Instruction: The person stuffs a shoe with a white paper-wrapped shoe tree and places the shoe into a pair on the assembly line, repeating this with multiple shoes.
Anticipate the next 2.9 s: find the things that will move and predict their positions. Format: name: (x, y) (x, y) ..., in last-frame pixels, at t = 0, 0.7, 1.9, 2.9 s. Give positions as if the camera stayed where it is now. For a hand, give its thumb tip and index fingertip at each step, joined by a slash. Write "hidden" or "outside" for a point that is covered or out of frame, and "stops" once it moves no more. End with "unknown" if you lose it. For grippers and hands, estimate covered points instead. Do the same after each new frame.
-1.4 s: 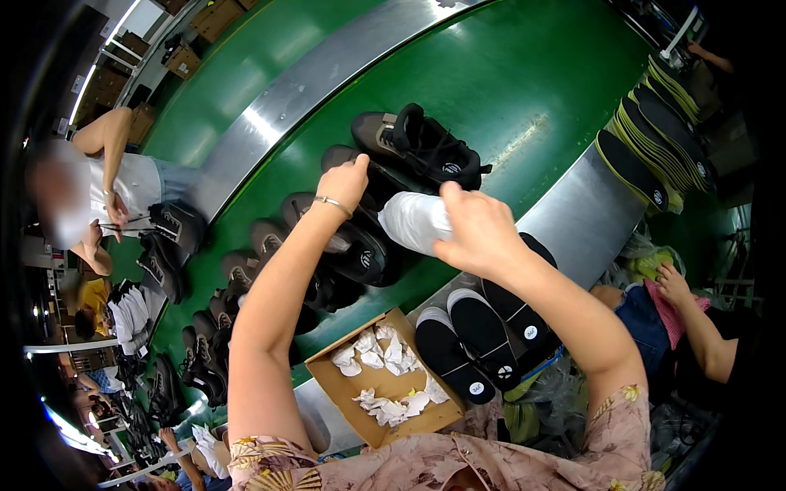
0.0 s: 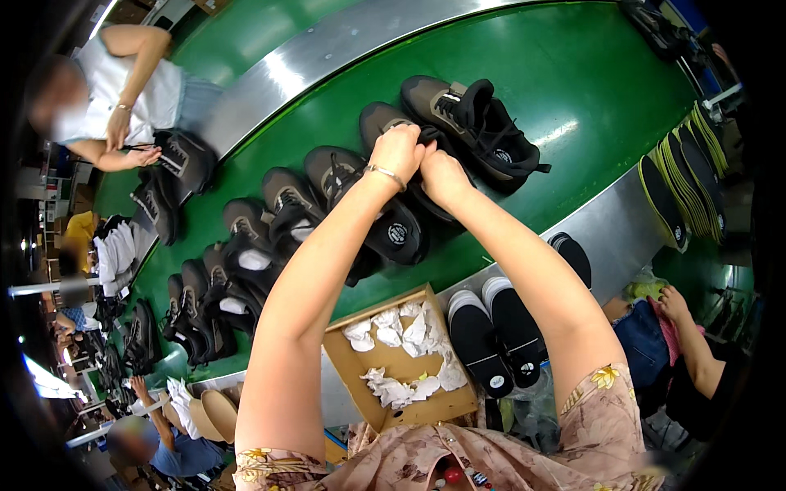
black and brown hiking shoe: (411, 157) (413, 182) (413, 182) hidden
stack of brown cardboard shoe inserts: hidden (211, 464) (278, 431) outside
left hand: (424, 144)/(416, 137) (176, 423)/(151, 408) (290, 394)/(299, 394) (289, 467)/(302, 471)
right hand: (428, 171)/(430, 156) (358, 428)/(357, 413) (294, 415)/(297, 397) (304, 490)/(332, 480)

